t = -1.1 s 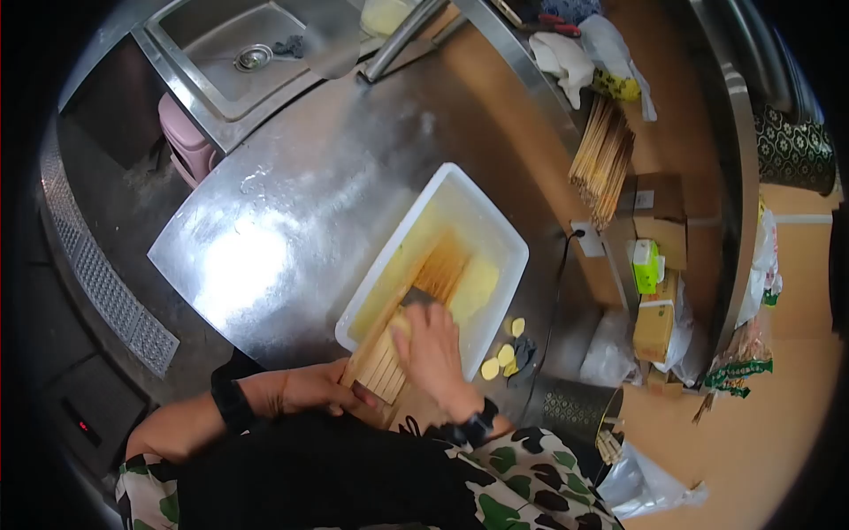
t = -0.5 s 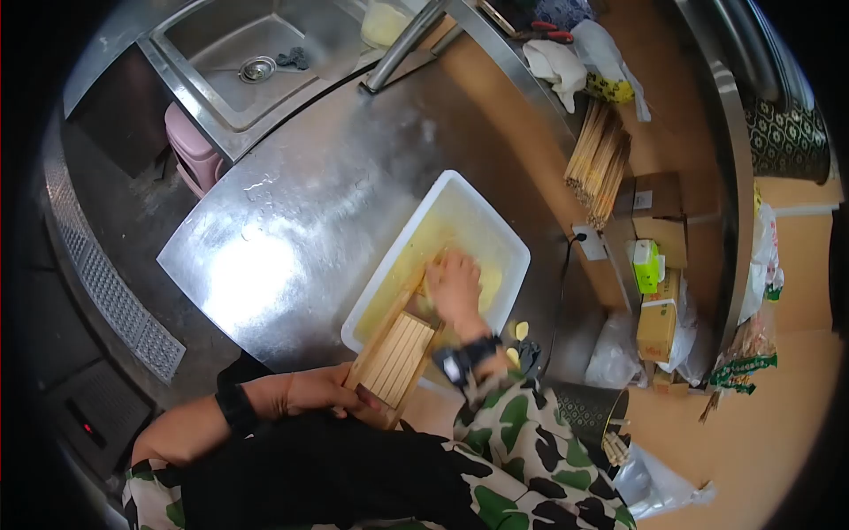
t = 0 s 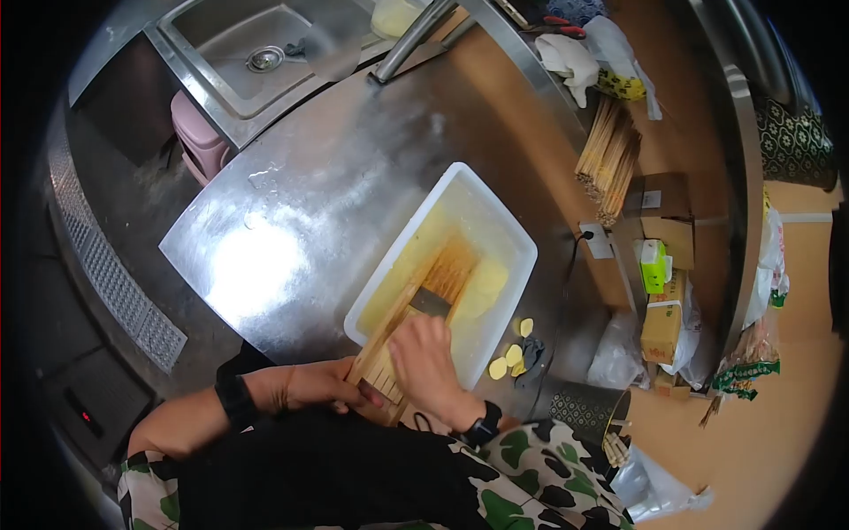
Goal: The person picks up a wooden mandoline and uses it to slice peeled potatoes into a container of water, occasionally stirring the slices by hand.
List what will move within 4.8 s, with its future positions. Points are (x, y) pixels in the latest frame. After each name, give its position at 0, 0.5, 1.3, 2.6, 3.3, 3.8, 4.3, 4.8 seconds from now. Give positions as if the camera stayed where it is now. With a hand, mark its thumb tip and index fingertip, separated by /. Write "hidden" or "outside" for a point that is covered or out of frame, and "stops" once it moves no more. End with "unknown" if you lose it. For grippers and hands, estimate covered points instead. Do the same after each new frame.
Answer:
wooden mandoline slicer: (417, 321) (412, 328) (414, 326) (418, 341) (421, 328) (442, 330) (440, 278) (349, 194)
peeled potato piece: (434, 280) (427, 292) (437, 275) hidden (437, 286) (471, 268) (486, 280) (511, 336)
left hand: (367, 403)/(385, 384) (368, 402)/(383, 382) (366, 405)/(383, 383) (373, 420)/(387, 392) (370, 410)/(386, 384) (382, 425)/(400, 385) (357, 404)/(379, 361) (284, 285)/(303, 268)
right hand: (408, 317)/(414, 313) (431, 281)/(435, 279) (436, 265)/(442, 267) (403, 341)/(408, 340) (450, 288)/(458, 279) (481, 286)/(487, 271) (519, 300)/(526, 296) (474, 358)/(478, 342)

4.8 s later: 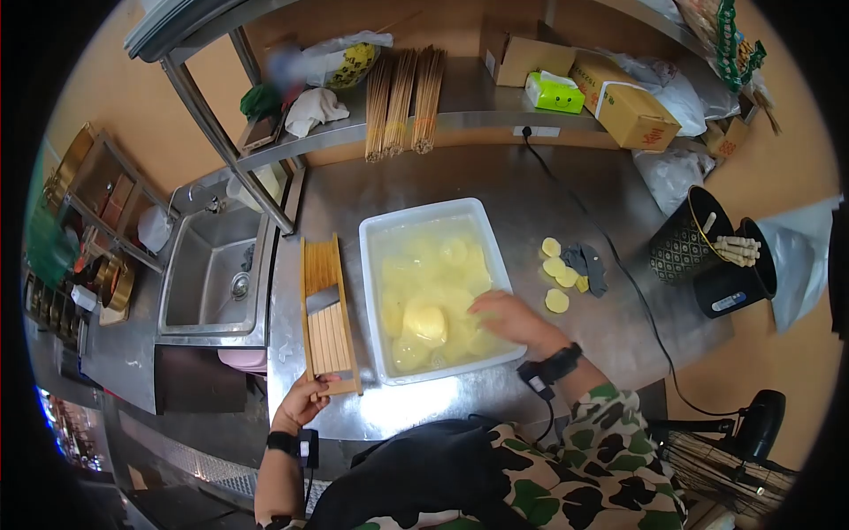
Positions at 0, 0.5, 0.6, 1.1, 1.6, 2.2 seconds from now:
wooden mandoline slicer: (326, 310) (333, 293) stops
left hand: (324, 389)/(330, 371) (333, 356)/(321, 331) (347, 345)/(338, 318) (390, 349)/(399, 329) (383, 358)/(369, 333) (323, 342)/(323, 339)
right hand: (486, 323)/(474, 310) (430, 275)/(425, 237) (436, 277)/(435, 236) (443, 291)/(432, 280) (492, 265)/(500, 247) (490, 328)/(502, 312)

